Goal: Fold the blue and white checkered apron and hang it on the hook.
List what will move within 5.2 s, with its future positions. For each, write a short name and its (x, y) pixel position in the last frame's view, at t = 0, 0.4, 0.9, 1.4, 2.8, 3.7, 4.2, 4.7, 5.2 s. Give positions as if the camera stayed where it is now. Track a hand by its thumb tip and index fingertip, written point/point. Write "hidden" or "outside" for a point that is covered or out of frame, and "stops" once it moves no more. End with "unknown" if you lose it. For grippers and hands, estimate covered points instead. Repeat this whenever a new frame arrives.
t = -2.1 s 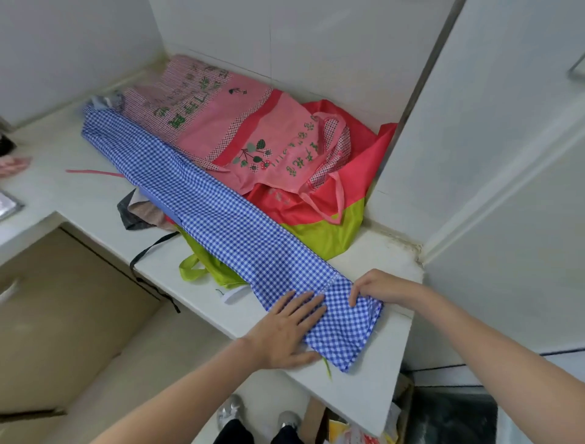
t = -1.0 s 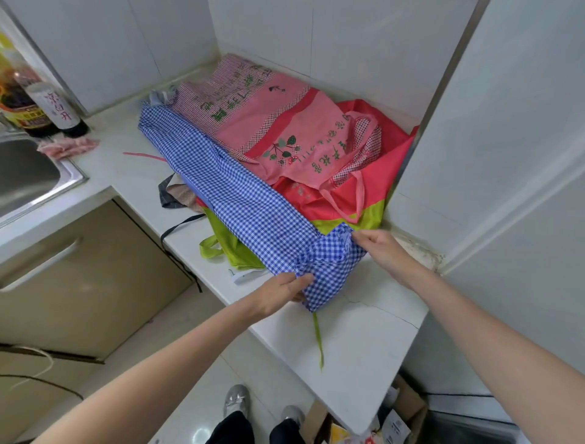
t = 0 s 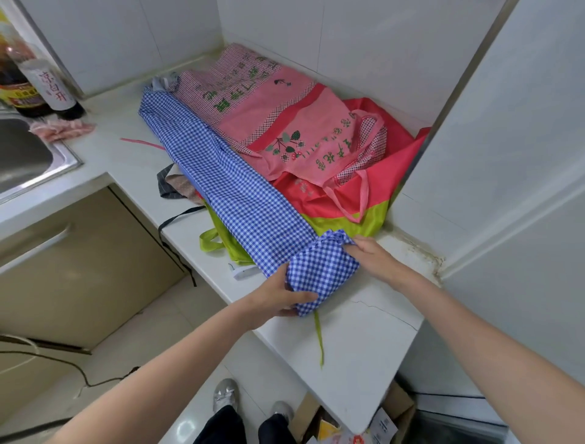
blue and white checkered apron: (247, 206) (242, 205) (238, 207) (235, 204) (220, 190) (207, 177) stops
left hand: (317, 298)/(303, 263) (304, 282)/(298, 269) (307, 302)/(305, 284) (304, 311)/(301, 273) (250, 267)/(270, 242) (231, 238)/(221, 256) (224, 225)/(200, 209) (230, 224)/(224, 225) (226, 218)/(232, 196)
right hand: (340, 244)/(343, 260) (329, 249)/(340, 273) (317, 258)/(326, 272) (333, 294)/(302, 263) (286, 279)/(275, 245) (270, 212)/(284, 223) (241, 199)/(250, 202) (254, 196)/(259, 209) (246, 185)/(253, 184)

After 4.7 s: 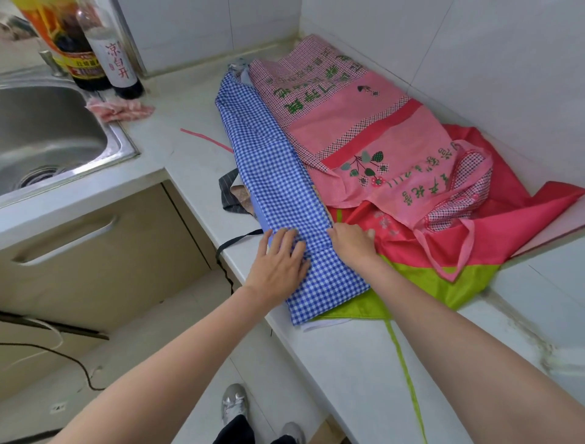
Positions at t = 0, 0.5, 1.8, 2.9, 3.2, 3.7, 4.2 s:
blue and white checkered apron: (282, 200) (283, 197) (290, 191) (286, 176) (283, 178) (285, 181) (290, 178)
left hand: (306, 260)/(293, 255) (313, 263)/(307, 225) (292, 266)/(308, 253) (299, 213)/(300, 231) (296, 225)/(285, 231) (292, 219)/(284, 223) (301, 203)/(279, 182)
right hand: (331, 228)/(335, 243) (323, 211)/(329, 211) (346, 266)/(329, 249) (327, 232)/(329, 226) (331, 200)/(336, 219) (322, 198)/(326, 189) (314, 180)/(318, 189)

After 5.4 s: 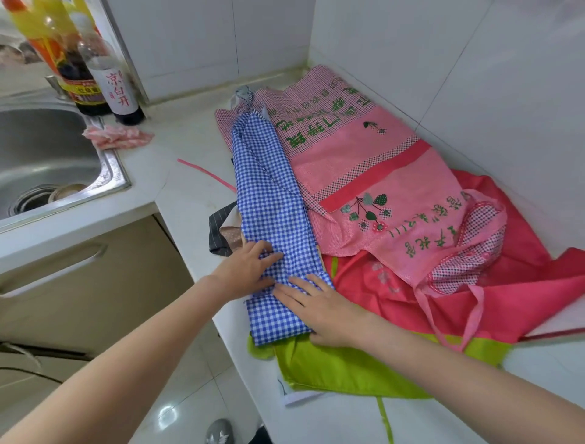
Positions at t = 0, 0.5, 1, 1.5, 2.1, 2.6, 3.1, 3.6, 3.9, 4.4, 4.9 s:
blue and white checkered apron: (279, 229) (277, 226) (274, 218) (273, 216) (272, 211) (269, 185) (273, 185) (269, 183) (273, 178) (278, 187) (280, 181)
left hand: (279, 277)/(284, 247) (261, 282)/(269, 282) (258, 246)/(257, 269) (276, 283)/(274, 243) (276, 202)/(302, 202) (297, 184)/(296, 188) (271, 203)/(265, 200) (241, 221)/(253, 211) (243, 215)/(251, 193) (251, 184)/(239, 204) (257, 185)/(271, 174)
right hand: (307, 327)/(274, 284) (309, 317)/(285, 279) (298, 236)/(316, 255) (291, 255)/(296, 221) (307, 267)/(286, 246) (307, 222)/(304, 213) (305, 213)/(308, 220) (293, 235)/(285, 205) (277, 198)/(286, 195) (295, 179)/(300, 196) (270, 239)/(277, 200)

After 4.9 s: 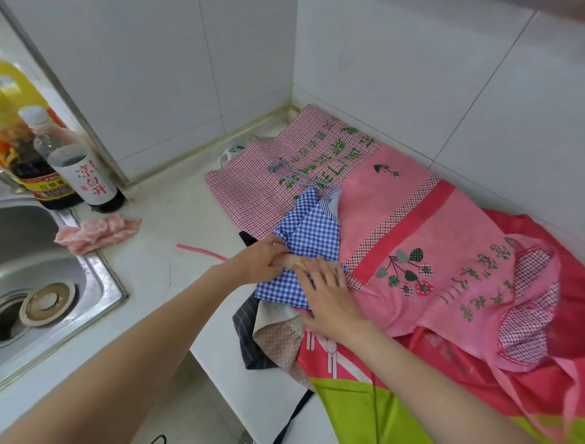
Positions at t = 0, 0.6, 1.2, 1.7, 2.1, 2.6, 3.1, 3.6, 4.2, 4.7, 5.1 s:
blue and white checkered apron: (303, 255) (305, 239) (306, 236) (318, 230) (317, 232) (320, 240) (320, 236) (329, 216) (329, 196) (316, 123) (304, 129)
left hand: (280, 266)/(291, 246) (288, 215)/(295, 231) (300, 219)/(287, 213) (301, 230)/(314, 212) (294, 233)/(312, 214) (298, 234)/(315, 217) (298, 235)/(314, 222) (323, 228)/(317, 219) (327, 198)/(339, 188) (322, 121)/(322, 115) (310, 132)/(309, 129)
right hand: (305, 325)/(304, 276) (325, 253)/(324, 240) (311, 276)/(317, 241) (329, 196)/(322, 197) (296, 190)/(300, 191) (313, 202)/(307, 202) (325, 166)/(318, 173) (362, 144)/(355, 140) (403, 188)/(391, 184) (365, 173)/(376, 152) (358, 161)/(380, 168)

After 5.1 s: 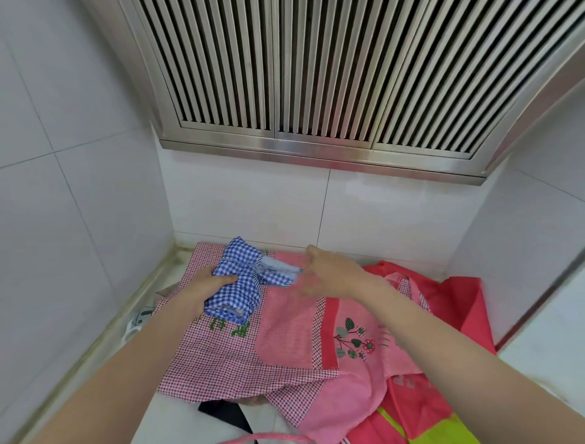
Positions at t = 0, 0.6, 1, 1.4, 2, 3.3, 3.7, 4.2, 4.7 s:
blue and white checkered apron: (239, 280) (244, 285) (248, 287) (265, 251) (299, 243) (335, 254) (313, 240) (308, 242) (336, 250)
left hand: (241, 278)/(235, 275) (247, 283)/(239, 283) (249, 285)/(242, 284) (262, 249)/(265, 242) (289, 256)/(305, 248) (326, 262)/(333, 249) (309, 243)/(313, 234) (297, 216)/(294, 215) (330, 229)/(342, 229)
right hand: (298, 289)/(313, 286) (294, 256)/(294, 265) (306, 221)/(305, 228) (311, 278)/(316, 292) (326, 200)/(312, 195) (353, 212)/(333, 207) (331, 215)/(328, 205) (330, 208)/(357, 186) (363, 194)/(358, 207)

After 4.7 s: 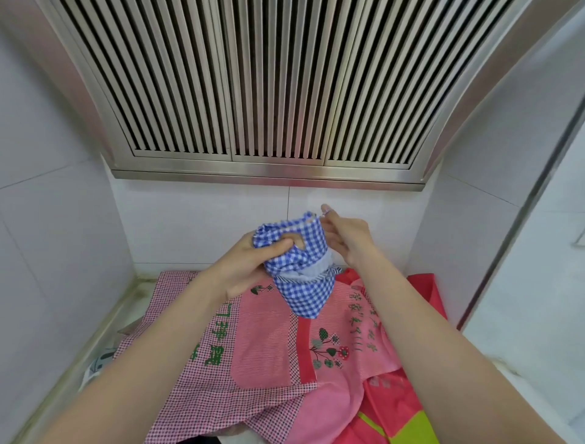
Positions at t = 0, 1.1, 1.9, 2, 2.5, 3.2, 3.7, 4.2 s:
blue and white checkered apron: (300, 264) (321, 315) (331, 318) (332, 311) (337, 302) (320, 266) (320, 261) (325, 262)
left hand: (291, 245)/(301, 244) (295, 267)/(303, 267) (299, 294)/(293, 283) (297, 290)/(298, 275) (323, 265)/(316, 269) (305, 248)/(299, 258) (307, 242)/(317, 228) (322, 252)/(305, 229)
right hand: (320, 208)/(317, 221) (303, 288)/(298, 278) (318, 280)/(310, 274) (322, 272)/(315, 267) (324, 267)/(320, 263) (319, 227)/(321, 233) (311, 219)/(309, 219) (305, 223)/(301, 220)

